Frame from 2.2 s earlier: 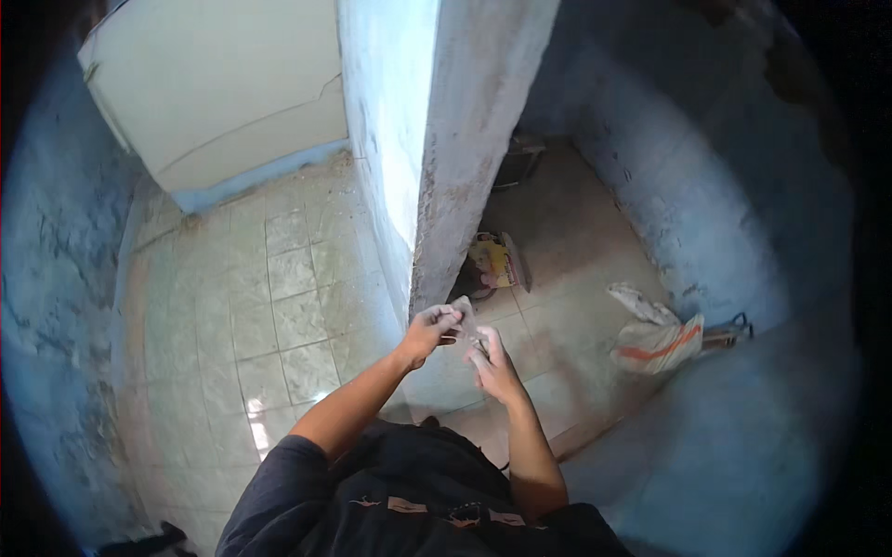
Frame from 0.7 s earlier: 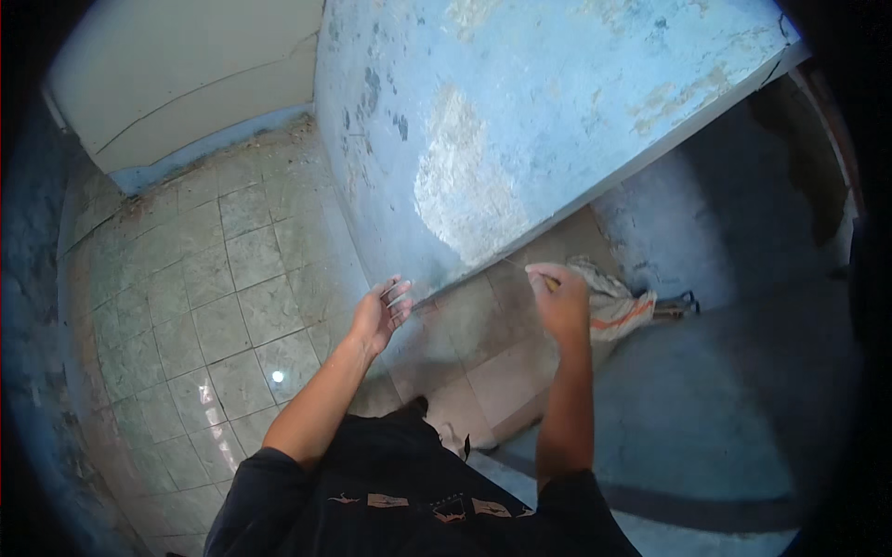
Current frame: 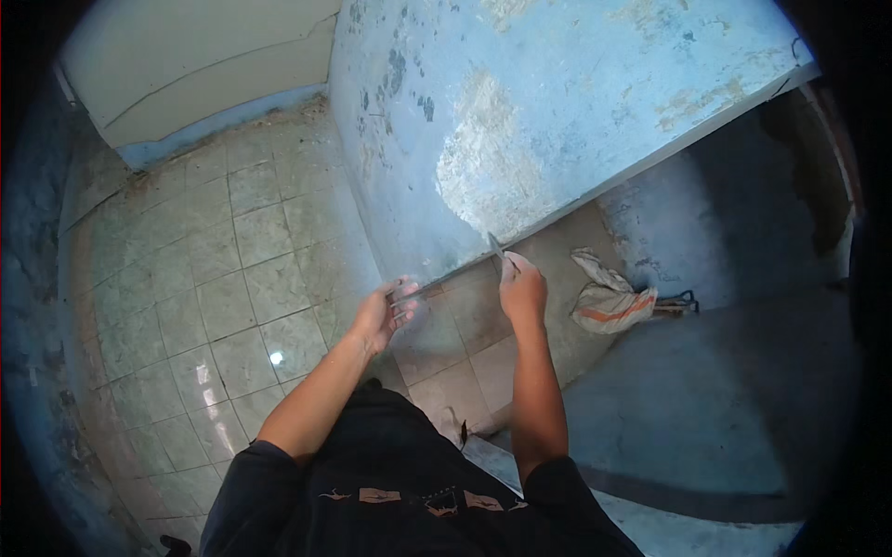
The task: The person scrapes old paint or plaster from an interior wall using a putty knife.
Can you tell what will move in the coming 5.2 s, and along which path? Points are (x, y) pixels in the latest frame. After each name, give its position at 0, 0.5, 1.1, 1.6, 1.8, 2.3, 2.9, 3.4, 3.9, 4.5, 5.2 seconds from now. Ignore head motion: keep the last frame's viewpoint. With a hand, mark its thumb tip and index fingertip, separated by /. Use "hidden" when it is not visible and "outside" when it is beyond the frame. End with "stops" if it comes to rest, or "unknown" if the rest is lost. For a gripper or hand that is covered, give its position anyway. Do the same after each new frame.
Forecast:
putty knife with wooden handle: (505, 259) (462, 300) (433, 252) (440, 246) (451, 239) (451, 202) (458, 235) (467, 242) (459, 212) (476, 248) (458, 209)
left hand: (399, 283)/(411, 281) (454, 280)/(459, 282) (442, 245)/(442, 248) (452, 241)/(455, 248) (452, 238)/(458, 245) (444, 197)/(449, 210) (454, 229)/(454, 239) (459, 235)/(459, 243) (450, 205)/(452, 215) (472, 245)/(473, 254) (448, 203)/(450, 212)
right hand: (514, 261)/(515, 257) (474, 309)/(466, 300) (433, 253)/(457, 241) (443, 245)/(455, 247) (452, 239)/(462, 248) (453, 198)/(462, 215) (459, 230)/(467, 247) (467, 236)/(474, 253) (457, 209)/(468, 228) (479, 244)/(488, 262) (455, 205)/(466, 221)

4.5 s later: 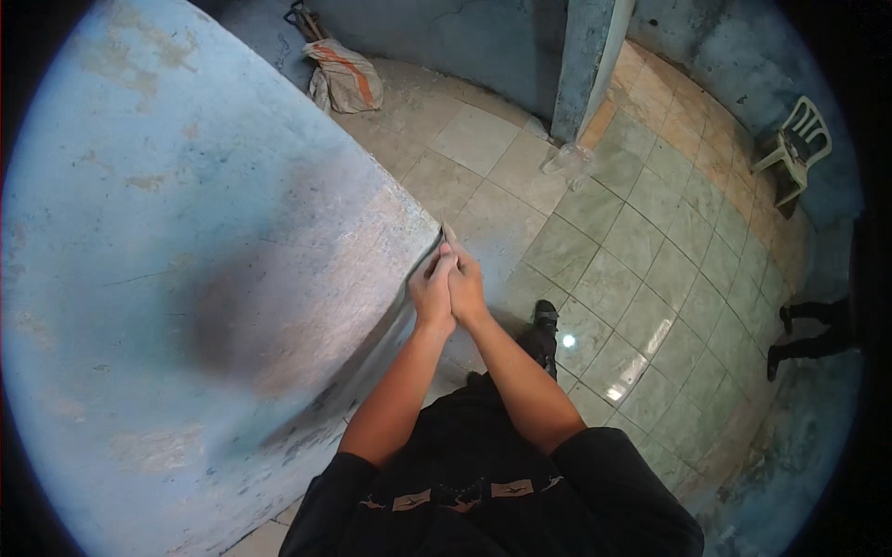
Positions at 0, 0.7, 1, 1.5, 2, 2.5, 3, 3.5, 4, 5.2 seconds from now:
putty knife with wooden handle: (446, 251) (416, 297) (429, 282) (444, 237) (425, 286) (438, 265) (444, 249) (436, 262) (447, 254) (448, 263)
left hand: (449, 258)/(451, 249) (419, 312)/(423, 302) (430, 297)/(434, 287) (446, 247)/(447, 240) (429, 297)/(433, 289) (442, 275)/(441, 264) (445, 261)/(446, 252) (439, 272)/(441, 262) (445, 267)/(447, 257) (448, 273)/(449, 266)
right hand: (443, 251)/(448, 228) (416, 303)/(420, 279) (426, 291)/(430, 266) (443, 245)/(446, 219) (426, 289)/(431, 264) (437, 275)/(439, 248) (442, 262)/(446, 234) (436, 275)/(440, 246) (443, 268)/(448, 240) (441, 270)/(444, 250)

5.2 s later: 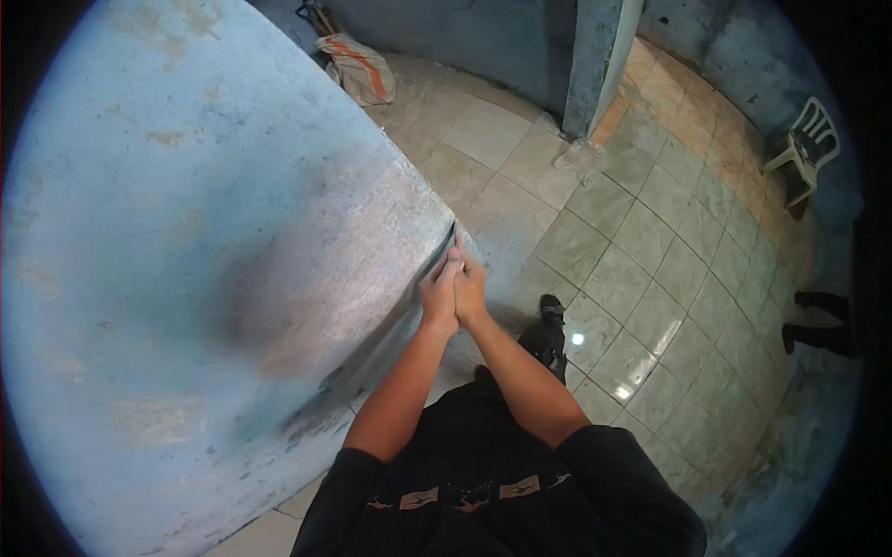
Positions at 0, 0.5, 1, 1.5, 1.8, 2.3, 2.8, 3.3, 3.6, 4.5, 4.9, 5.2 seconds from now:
putty knife with wooden handle: (454, 249) (427, 287) (445, 264) (438, 271) (432, 277) (454, 243) (430, 279) (449, 257) (455, 247) (455, 250) (435, 285) (435, 289)
left hand: (454, 259)/(456, 252) (431, 298)/(431, 287) (447, 278)/(446, 267) (442, 284)/(442, 275) (435, 292)/(436, 280) (460, 252)/(459, 243) (435, 295)/(434, 282) (452, 270)/(449, 260) (457, 260)/(454, 252) (454, 262)/(451, 253) (441, 293)/(440, 285) (425, 306)/(420, 297)
right hand: (448, 256)/(451, 237) (426, 291)/(428, 268) (442, 269)/(445, 249) (439, 276)/(441, 258) (431, 281)/(435, 259) (454, 243)/(456, 228) (431, 283)/(435, 260) (448, 264)/(451, 242) (453, 250)/(456, 233) (452, 253)/(457, 232) (440, 287)/(442, 263) (435, 290)/(438, 270)

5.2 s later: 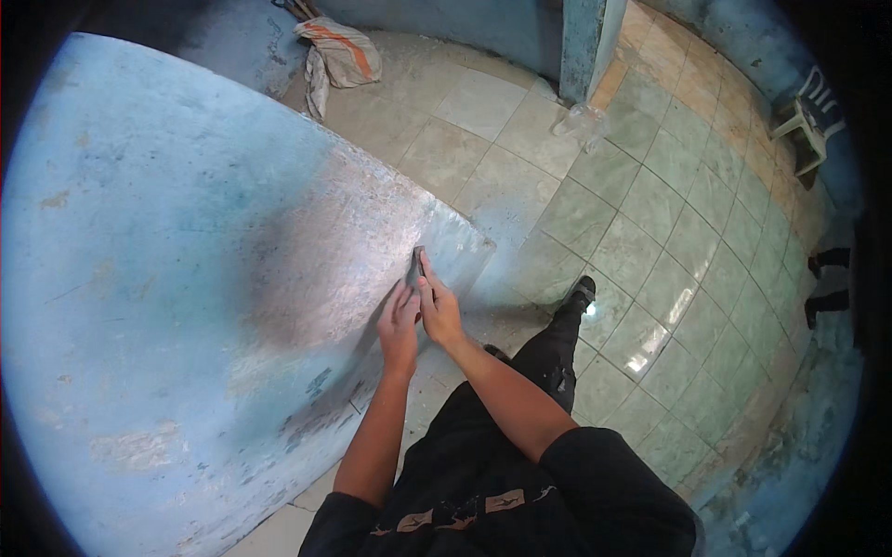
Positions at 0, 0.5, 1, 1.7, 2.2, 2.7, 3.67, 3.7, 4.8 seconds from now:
putty knife with wooden handle: (422, 276) (438, 230) (442, 229) (433, 251) (437, 240) (449, 238) (451, 249) (444, 252) (435, 254)
left hand: (411, 297)/(407, 285) (292, 381)/(265, 370) (281, 347)/(172, 381) (277, 350)/(172, 387) (277, 345)/(173, 383) (273, 348)/(176, 388) (274, 344)/(174, 382) (273, 346)/(173, 384) (274, 345)/(178, 395)
right hand: (422, 277)/(425, 255) (428, 239)/(432, 219) (437, 225)/(441, 210) (434, 237)/(428, 234) (440, 228)/(429, 230) (443, 229)/(436, 230) (454, 231)/(449, 242) (451, 233)/(446, 244) (441, 239)/(429, 244)

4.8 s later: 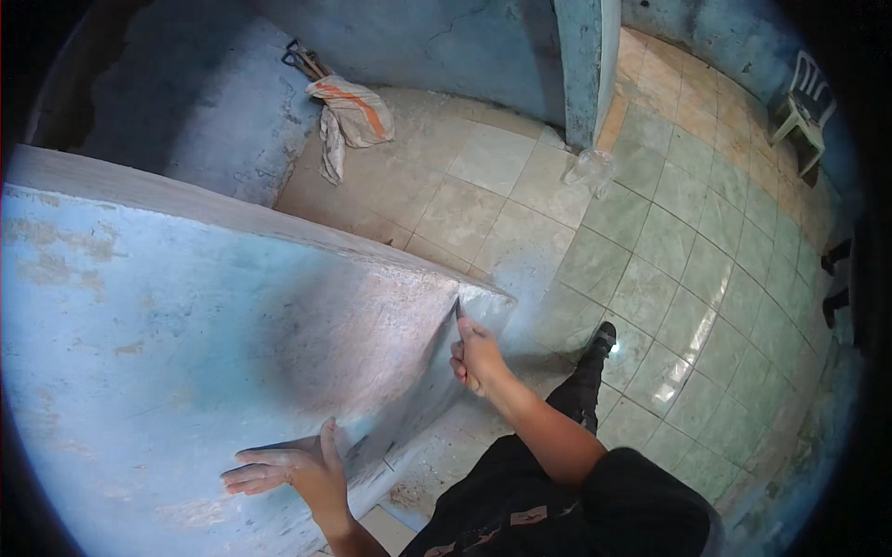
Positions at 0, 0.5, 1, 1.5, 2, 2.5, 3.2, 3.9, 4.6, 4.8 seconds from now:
putty knife with wooden handle: (461, 329) (457, 323) (461, 324) (445, 328) (448, 322) (461, 307) (448, 342) (464, 329) stops
left hand: (321, 422)/(236, 467) (325, 418)/(235, 457) (328, 418)/(238, 454) (328, 415)/(237, 452) (326, 419)/(236, 455) (326, 421)/(235, 457) (335, 420)/(240, 443) (340, 421)/(239, 435) stops
right hand: (466, 315)/(456, 319) (461, 315)/(450, 319) (456, 322)/(449, 316) (450, 319)/(450, 303) (451, 327)/(454, 301) (461, 317)/(461, 290) (447, 336)/(440, 331) (454, 325)/(444, 329) (458, 328)/(455, 312) (462, 316)/(459, 305)

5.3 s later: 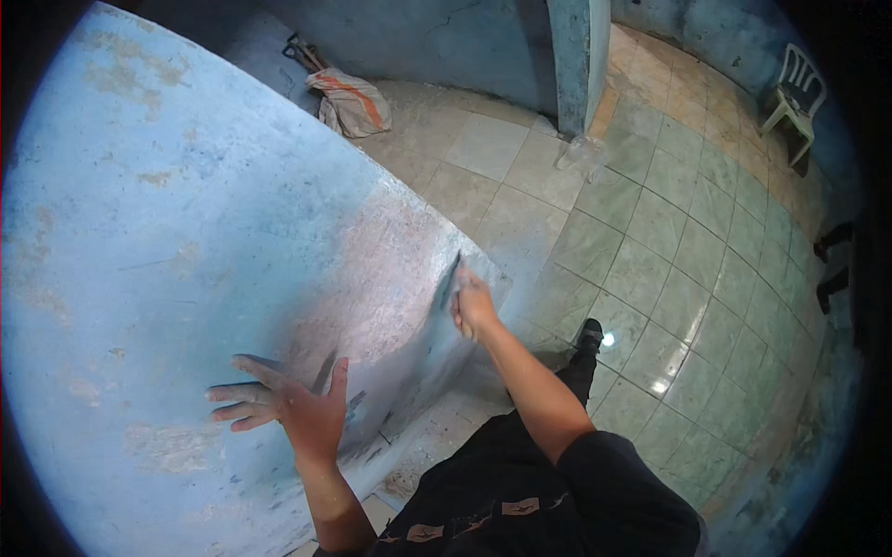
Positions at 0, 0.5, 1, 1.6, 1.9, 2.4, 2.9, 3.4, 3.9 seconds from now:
putty knife with wooden handle: (460, 281) (501, 295) (538, 323) (564, 418) (588, 487) (659, 544) (722, 526) (775, 427) (768, 301)
left hand: (346, 357)/(234, 358) (352, 354)/(252, 345) (444, 356)/(370, 348) (513, 429)/(525, 420) (538, 511)/(543, 501) outside outside/(683, 554) (748, 468)/(746, 465) (747, 341)/(735, 335)
right hand: (469, 265)/(460, 269) (497, 279)/(493, 276) (546, 331)/(532, 316) (582, 421)/(558, 412) (606, 492)/(584, 487) (672, 547)/(653, 547) (734, 514)/(716, 514) (782, 409)/(773, 413) (776, 298)/(767, 293)

